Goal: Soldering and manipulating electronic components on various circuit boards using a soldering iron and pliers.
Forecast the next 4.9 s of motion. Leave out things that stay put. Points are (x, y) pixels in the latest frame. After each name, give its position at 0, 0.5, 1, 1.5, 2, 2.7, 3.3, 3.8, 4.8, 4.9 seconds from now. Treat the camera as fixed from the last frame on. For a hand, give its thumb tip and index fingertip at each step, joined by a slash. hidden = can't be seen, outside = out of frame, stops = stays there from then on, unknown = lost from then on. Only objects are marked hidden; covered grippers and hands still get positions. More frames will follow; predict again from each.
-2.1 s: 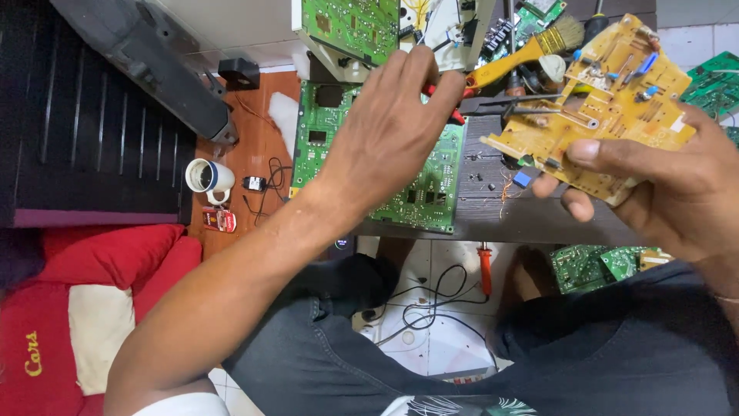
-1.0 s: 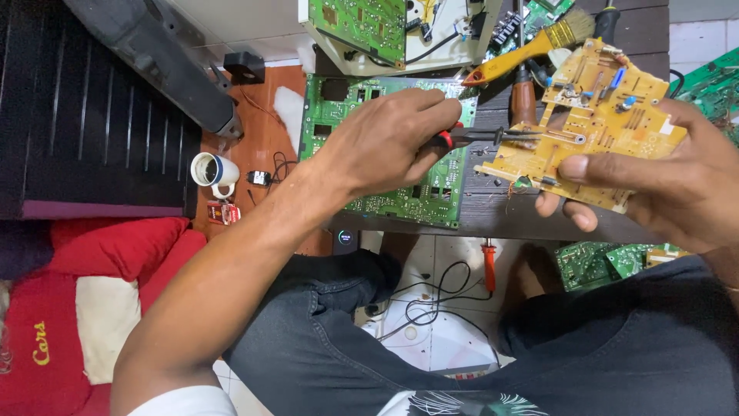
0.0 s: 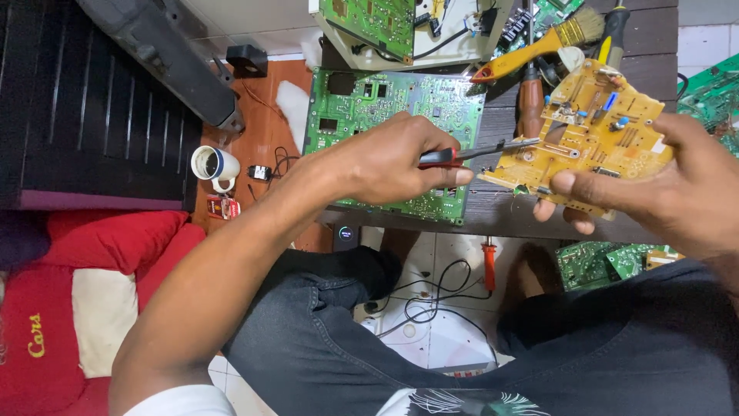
yellow circuit board: (587, 143) (586, 144) (582, 135) (649, 75) (637, 81) (631, 81) (617, 91) (613, 125) (609, 128) (615, 132)
red-handled needle-nose pliers: (460, 156) (460, 160) (466, 176) (484, 149) (479, 151) (460, 100) (470, 98) (470, 126) (475, 147) (478, 151)
small light-blue capacitor: (547, 101) (546, 101) (531, 108) hidden hidden (615, 20) (586, 38) (562, 81) (549, 87) (554, 91)
small light-blue capacitor: (582, 114) (581, 115) (565, 123) (657, 47) (640, 54) (648, 44) (622, 57) (604, 88) (591, 88) (596, 92)
left hand: (472, 177)/(431, 185) (471, 190)/(424, 192) (476, 205)/(438, 207) (447, 158)/(457, 144) (437, 154)/(459, 129) (441, 125)/(428, 140) (400, 97)/(435, 85) (401, 97)/(452, 96) (462, 148)/(457, 153) (471, 155)/(463, 160)
right hand: (553, 183)/(557, 152) (559, 189)/(557, 157) (549, 175)/(553, 182) (608, 108)/(592, 125) (602, 117)/(657, 92) (632, 105)/(617, 101) (584, 130)/(615, 107) (594, 157)/(571, 128) (606, 142)/(569, 126) (611, 147)/(573, 127)

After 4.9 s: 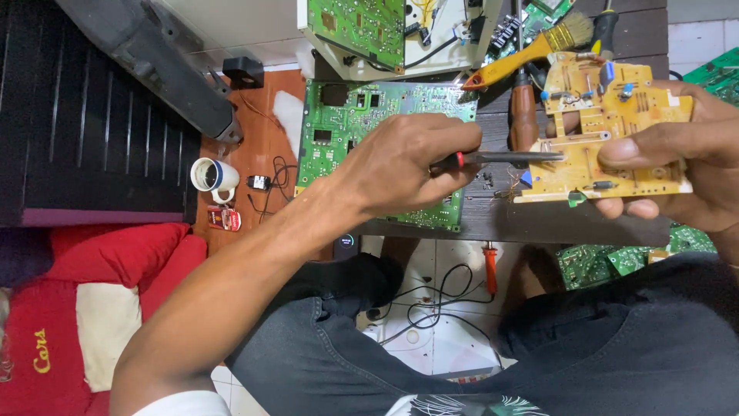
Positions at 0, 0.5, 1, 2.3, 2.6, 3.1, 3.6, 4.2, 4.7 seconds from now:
yellow circuit board: (607, 135) (613, 140) (599, 141) (596, 97) (602, 91) (598, 105) (593, 116) (613, 98) (618, 89)
red-handled needle-nose pliers: (471, 158) (474, 176) (463, 182) (457, 176) (471, 178) (467, 173) (459, 158) (468, 145) (444, 119)
small light-blue capacitor: (587, 96) (601, 94) (587, 108) (587, 76) (600, 66) (585, 81) (580, 90) (608, 72) (624, 60)
left hand: (464, 163)/(456, 168) (493, 197)/(468, 210) (476, 211)/(438, 216) (469, 203)/(431, 212) (474, 199)/(457, 210) (467, 191)/(450, 200) (446, 176)/(437, 176) (420, 148)/(442, 111) (431, 144)/(412, 137)
right hand: (604, 151)/(566, 131) (610, 164)/(567, 134) (590, 181)/(581, 176) (562, 126)/(580, 110) (573, 122)/(590, 91) (574, 142)/(590, 92) (592, 123)/(586, 96) (587, 134)/(599, 103) (590, 132)/(611, 107)

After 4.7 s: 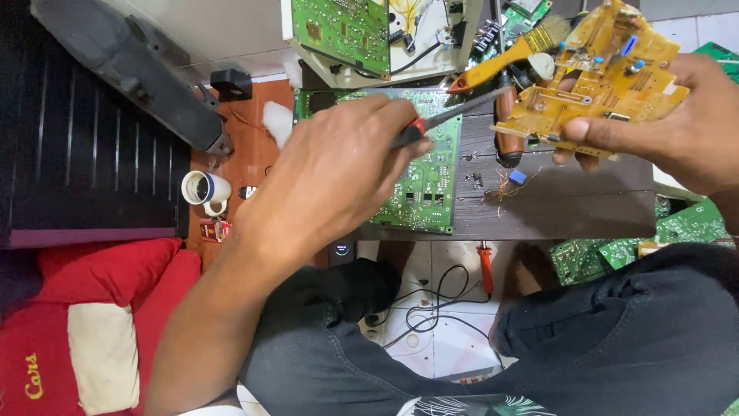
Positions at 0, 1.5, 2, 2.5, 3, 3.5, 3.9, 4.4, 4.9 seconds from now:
yellow circuit board: (595, 88) (578, 184) (572, 177) (596, 183) (585, 191) (583, 201) (583, 166) (557, 179) (544, 165)
red-handled needle-nose pliers: (430, 124) (427, 196) (446, 183) (441, 195) (437, 207) (441, 212) (450, 173) (440, 184) (440, 177)
small light-blue capacitor: hidden (519, 174) (530, 172) (541, 170) (525, 182) (522, 196) (525, 155) (499, 174) (491, 163)
small light-blue capacitor: (598, 60) (561, 168) (550, 156) (580, 162) (566, 174) (562, 185) (562, 140) (531, 160) (521, 153)
left hand: (417, 148)/(399, 142) (440, 214)/(415, 240) (461, 209)/(414, 226) (452, 215)/(424, 230) (444, 226)/(421, 250) (464, 236)/(409, 251) (476, 191)/(411, 199) (461, 198)/(410, 213) (460, 185)/(400, 210)
right hand: (571, 130)/(589, 106) (574, 224)/(556, 207) (565, 211)/(543, 197) (595, 218)/(567, 198) (581, 225)/(561, 211) (584, 231)/(561, 219) (572, 200)/(556, 184) (550, 213)/(545, 211) (533, 196)/(536, 182)

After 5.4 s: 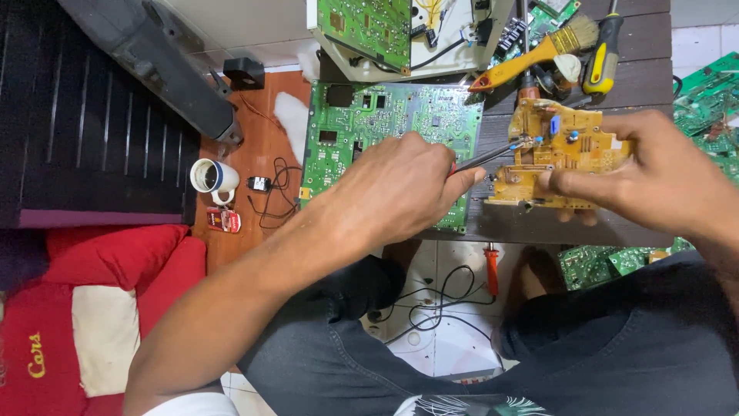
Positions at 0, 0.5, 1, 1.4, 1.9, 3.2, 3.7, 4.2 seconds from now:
yellow circuit board: (559, 157) (573, 190) (573, 170) (563, 158) (600, 117) (623, 96) (616, 141) (604, 133)
red-handled needle-nose pliers: (464, 165) (463, 189) (469, 176) (475, 182) (485, 162) (522, 136) (498, 159) (498, 155)
small light-blue capacitor: (514, 146) (519, 185) (523, 163) (531, 172) hidden hidden hidden hidden
small light-blue capacitor: (538, 140) (545, 174) (551, 152) (537, 139) (583, 99) (616, 77) (604, 129) (587, 116)
left hand: (481, 173)/(428, 205) (488, 206)/(431, 224) (494, 188)/(428, 200) (502, 196)/(438, 208) (475, 181)/(457, 161) (541, 156)/(521, 194) (519, 174)/(469, 209) (520, 166)/(475, 213)
right hand: (544, 181)/(546, 178) (565, 219)/(559, 222) (556, 192)/(558, 187) (545, 182)/(552, 172) (579, 145)/(586, 118) (600, 106)/(596, 86) (602, 157)/(603, 148) (585, 149)/(589, 128)

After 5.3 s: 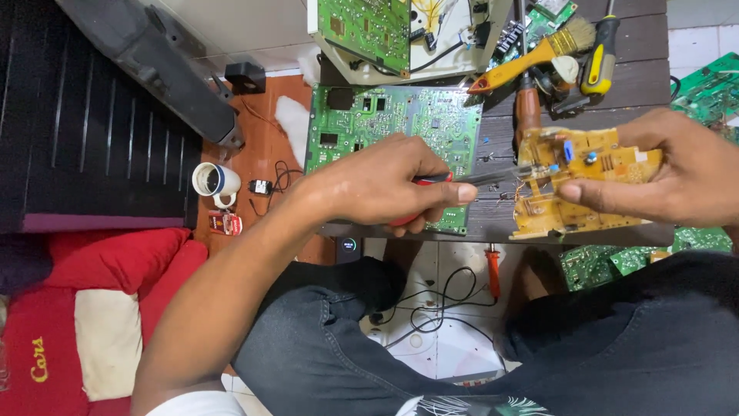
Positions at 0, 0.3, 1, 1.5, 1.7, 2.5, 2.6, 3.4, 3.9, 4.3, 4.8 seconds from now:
yellow circuit board: (580, 183) (580, 143) (590, 111) (595, 120) (541, 186) (602, 100) (600, 101) (621, 95) (622, 101) (612, 119) (578, 159)
red-handled needle-nose pliers: (457, 181) (464, 153) (495, 115) (507, 110) (581, 110) (533, 141) (530, 149) (545, 141) (558, 149) (528, 153) (476, 149)
small light-blue capacitor: (554, 169) (562, 123) (591, 89) (598, 97) (598, 93) (598, 74) (597, 74) (625, 70) (623, 74) (596, 90) (576, 120)
left hand: (475, 195)/(425, 224) (484, 162)/(437, 193) (509, 128)/(475, 127) (510, 112)/(474, 113) (566, 104)/(524, 115) (548, 168)/(528, 172) (550, 175)/(533, 181) (565, 167)/(541, 179) (577, 166)/(543, 209) (543, 171)/(520, 210) (493, 169)/(438, 168)
right hand: (569, 197)/(586, 208) (561, 152)/(573, 151) (567, 120)/(567, 118) (553, 143)/(547, 140) (502, 204)/(505, 210) (576, 111)/(570, 99) (578, 113)/(572, 96) (593, 111)/(595, 92) (604, 117)/(607, 102) (584, 138)/(586, 121) (563, 165)/(550, 131)

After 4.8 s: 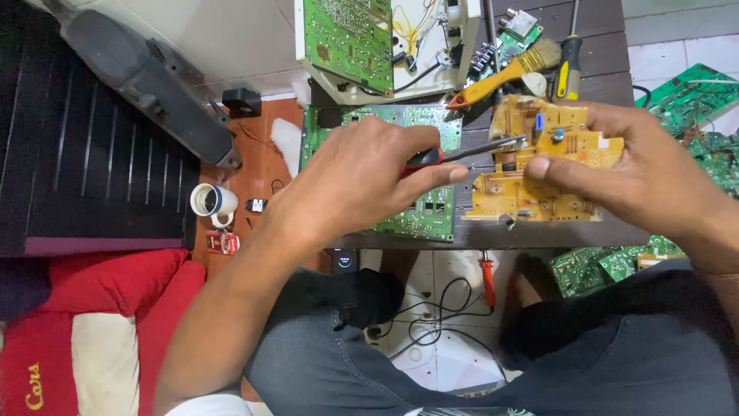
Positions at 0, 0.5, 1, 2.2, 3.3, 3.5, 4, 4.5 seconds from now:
yellow circuit board: (543, 162) (541, 170) (552, 174) (575, 134) (587, 82) (586, 81) (595, 66) (599, 69)
red-handled needle-nose pliers: (448, 156) (449, 173) (461, 184) (456, 186) (471, 158) (486, 164) (491, 165) (492, 168)
small light-blue capacitor: (536, 127) (519, 155) (529, 163) (518, 159) hidden hidden hidden hidden
left hand: (463, 173)/(416, 174) (469, 186)/(419, 220) (486, 197)/(429, 237) (478, 195)/(428, 235) (486, 171)/(460, 207) (501, 178)/(483, 213) (508, 178)/(489, 217) (504, 177)/(488, 226)
right hand: (529, 167)/(517, 138) (528, 178)/(520, 133) (536, 184)/(529, 156) (550, 146)/(559, 116) (602, 71)/(595, 56) (607, 63)/(576, 43) (639, 44)/(601, 18) (649, 56)/(610, 18)

